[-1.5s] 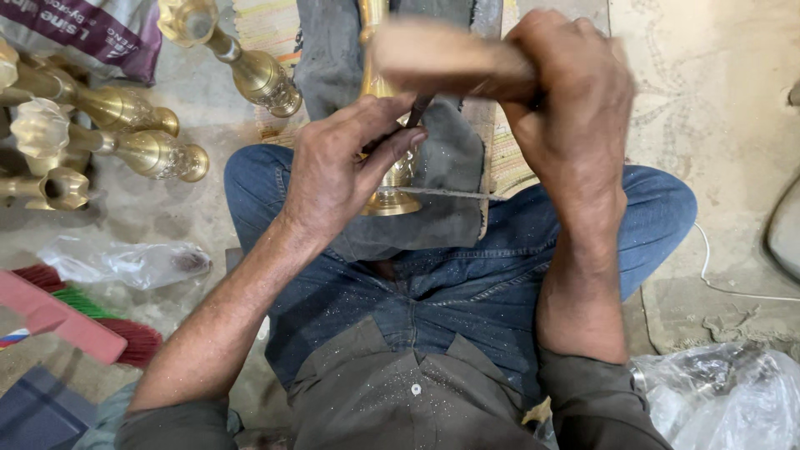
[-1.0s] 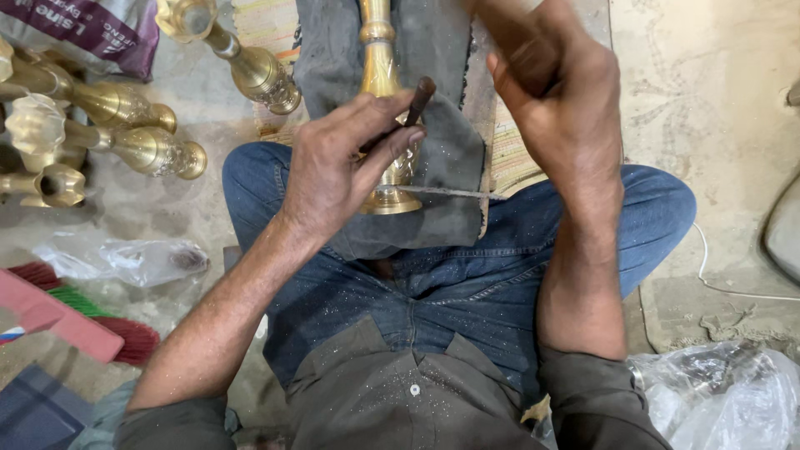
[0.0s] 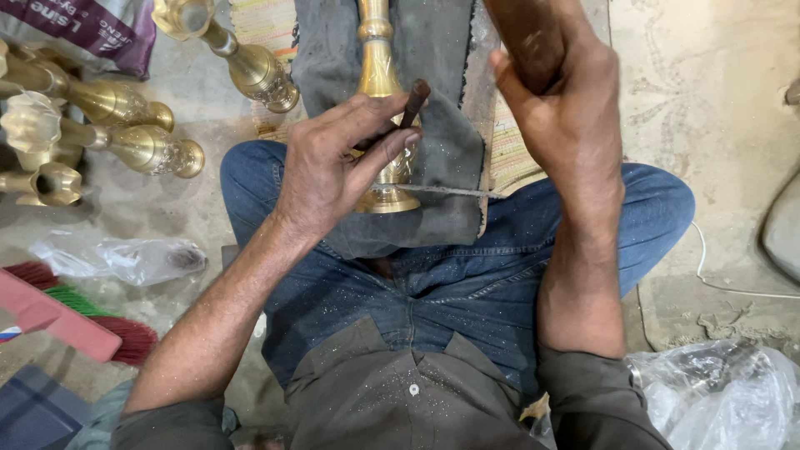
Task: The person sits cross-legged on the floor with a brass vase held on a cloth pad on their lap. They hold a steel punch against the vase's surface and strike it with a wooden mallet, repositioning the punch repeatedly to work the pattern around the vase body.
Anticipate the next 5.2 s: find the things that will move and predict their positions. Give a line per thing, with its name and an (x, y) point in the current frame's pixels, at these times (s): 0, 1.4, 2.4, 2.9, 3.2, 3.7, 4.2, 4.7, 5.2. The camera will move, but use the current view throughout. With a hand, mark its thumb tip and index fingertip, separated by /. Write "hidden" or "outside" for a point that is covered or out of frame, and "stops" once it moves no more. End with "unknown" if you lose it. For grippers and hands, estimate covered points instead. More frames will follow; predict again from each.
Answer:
wooden mallet: (525, 35) (515, 37) (512, 36) outside (477, 3) (460, 38) (469, 39) (455, 39) (461, 25)
steel punch: (410, 112) (413, 110) (414, 111) (400, 104) (404, 97) (398, 98) stops
left hand: (412, 144)/(411, 104) (413, 140)/(410, 98) (414, 142)/(414, 95) (410, 129)/(404, 88) (416, 125)/(411, 78) (410, 125)/(399, 76) (411, 129)/(396, 86) (408, 127)/(393, 84) (407, 126)/(401, 83)
right hand: (491, 65)/(516, 4) (492, 60)/(527, 48) (490, 63)/(522, 51) (510, 9)/outside (509, 26)/outside (493, 51)/(496, 13) (497, 39)/(504, 9) (474, 32)/(490, 14) (494, 45)/(491, 2)

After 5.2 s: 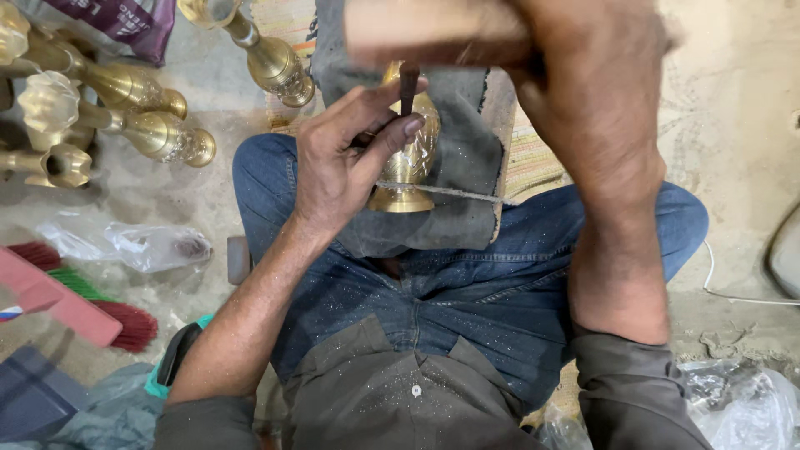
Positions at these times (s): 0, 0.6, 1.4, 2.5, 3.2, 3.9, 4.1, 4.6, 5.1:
wooden mallet: (475, 31) (526, 18) (459, 44) (482, 32) (479, 21) (485, 23) (492, 33) (528, 19) (477, 21)
steel punch: (406, 101) (409, 102) (409, 106) (409, 114) (392, 92) (407, 95) stops
left hand: (414, 129)/(411, 86) (418, 129)/(415, 80) (420, 131)/(412, 92) (419, 139)/(409, 93) (407, 118)/(396, 76) (420, 121)/(412, 81) (421, 121)/(410, 86) (421, 124)/(416, 76) (425, 120)/(419, 75)
right hand: (507, 53)/(506, 10) (490, 40)/(511, 43) (492, 48)/(503, 32) (538, 42)/(541, 13) (507, 46)/(512, 9) (514, 44)/(529, 12) (508, 43)/(535, 25) (487, 27)/(524, 25) (500, 61)/(509, 38)

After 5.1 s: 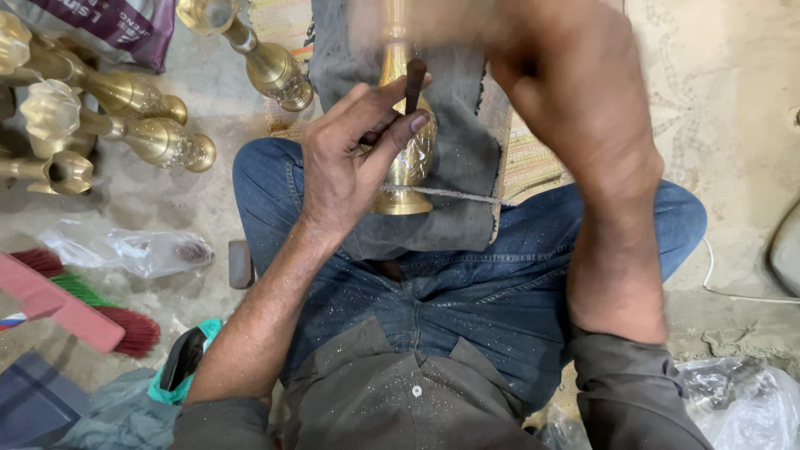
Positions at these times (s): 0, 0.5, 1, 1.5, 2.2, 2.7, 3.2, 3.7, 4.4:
wooden mallet: (475, 22) (475, 23) (488, 12) (496, 29) (476, 78) (493, 102) (455, 93) (486, 111) (505, 67)
steel punch: (411, 98) (412, 101) (349, 95) (350, 115) (445, 144) (436, 150) (430, 148) stops
left hand: (424, 121)/(418, 77) (420, 128)/(419, 85) (360, 108)/(351, 73) (364, 124)/(356, 98) (445, 172)/(444, 133) (439, 173)/(437, 140) (430, 171)/(425, 139) (425, 180)/(424, 143) (421, 179)/(420, 136)
right hand: (499, 62)/(507, 39) (497, 40)/(516, 9) (494, 50)/(514, 13) (487, 89)/(507, 61) (484, 113)/(496, 70) (513, 108)/(517, 80) (486, 96)/(479, 55) (503, 94)/(514, 77) (500, 87)/(522, 37)

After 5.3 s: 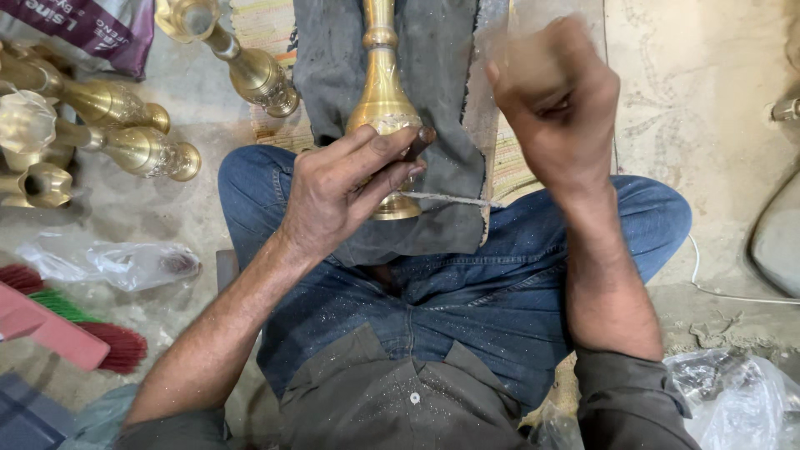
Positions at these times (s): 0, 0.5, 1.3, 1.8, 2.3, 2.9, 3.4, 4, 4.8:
wooden mallet: (531, 69) (499, 80) (469, 110) (493, 93) (536, 70) (478, 99) (546, 47) (500, 93) (486, 102)
left hand: (412, 176)/(413, 128) (411, 174)/(412, 127) (420, 175)/(418, 143) (415, 174)/(419, 125) (419, 175)/(423, 128) (418, 175)/(409, 142) (424, 168)/(418, 129) (419, 174)/(411, 139) (413, 176)/(412, 143)
right hand: (496, 67)/(528, 55) (493, 99)/(504, 81) (500, 103)/(506, 76) (515, 94)/(543, 47) (494, 93)/(517, 72) (526, 87)/(522, 66) (509, 77)/(546, 42) (535, 107)/(543, 74) (526, 108)/(533, 82)

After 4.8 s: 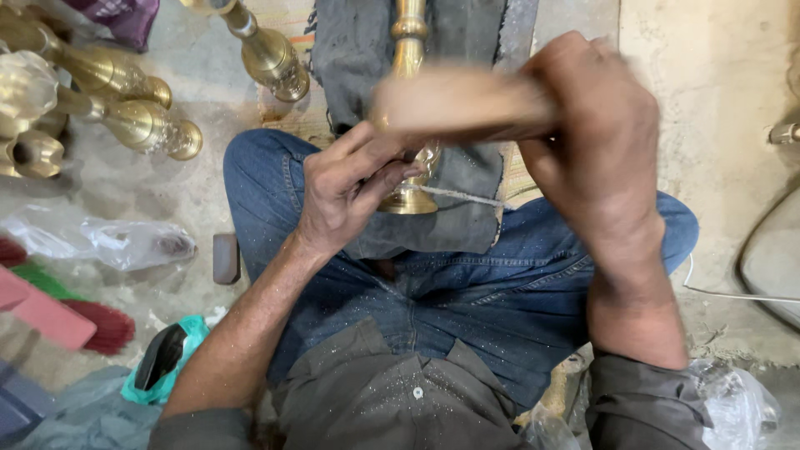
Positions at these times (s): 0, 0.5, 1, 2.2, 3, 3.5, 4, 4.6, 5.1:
wooden mallet: (488, 104) (487, 123) (497, 122) (501, 130) (491, 140) (410, 226) (398, 205) (484, 82) (485, 94)
steel punch: (410, 154) hidden hidden hidden hidden (296, 141) (313, 129) (390, 139) (387, 137)
engraved brass vase: (406, 63) (406, 63) (406, 63) (406, 63) (406, 63) (401, 96) (394, 94) (380, 67) (380, 67)
left hand: (409, 172)/(409, 140) (411, 174)/(416, 143) (409, 173)/(416, 140) (410, 176)/(417, 151) (403, 177)/(409, 149) (315, 146)/(301, 117) (336, 143)/(316, 106) (404, 157)/(389, 122) (397, 153)/(378, 128)
right hand: (526, 113)/(535, 88) (529, 121)/(536, 100) (537, 125)/(538, 96) (542, 118)/(542, 105) (524, 128)/(531, 112) (425, 234)/(430, 200) (412, 224)/(423, 195) (503, 111)/(519, 66) (527, 104)/(521, 64)

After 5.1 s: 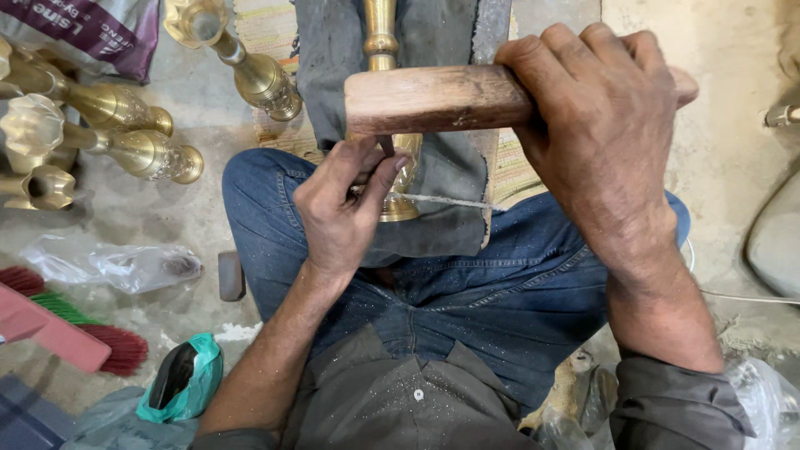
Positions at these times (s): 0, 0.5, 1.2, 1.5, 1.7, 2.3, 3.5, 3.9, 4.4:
wooden mallet: (481, 98) (483, 106) (475, 92) (475, 76) (480, 116) (483, 115) (483, 118) (491, 113) (490, 112)
steel punch: (388, 146) (383, 152) (384, 146) (385, 142) (387, 156) hidden (400, 153) (407, 152) (410, 154)
left hand: (398, 162)/(379, 138) (396, 163)/(380, 139) (394, 164)/(376, 131) (397, 166)/(383, 142) (398, 165)/(387, 145) (397, 167)/(383, 134) (412, 168)/(405, 141) (413, 171)/(403, 137) (412, 171)/(408, 130)
right hand: (524, 104)/(514, 66) (519, 100)/(525, 79) (513, 106)/(527, 81) (523, 116)/(531, 90) (524, 123)/(527, 89) (518, 118)/(534, 87) (508, 112)/(525, 79) (505, 113)/(536, 90) (518, 121)/(534, 100)

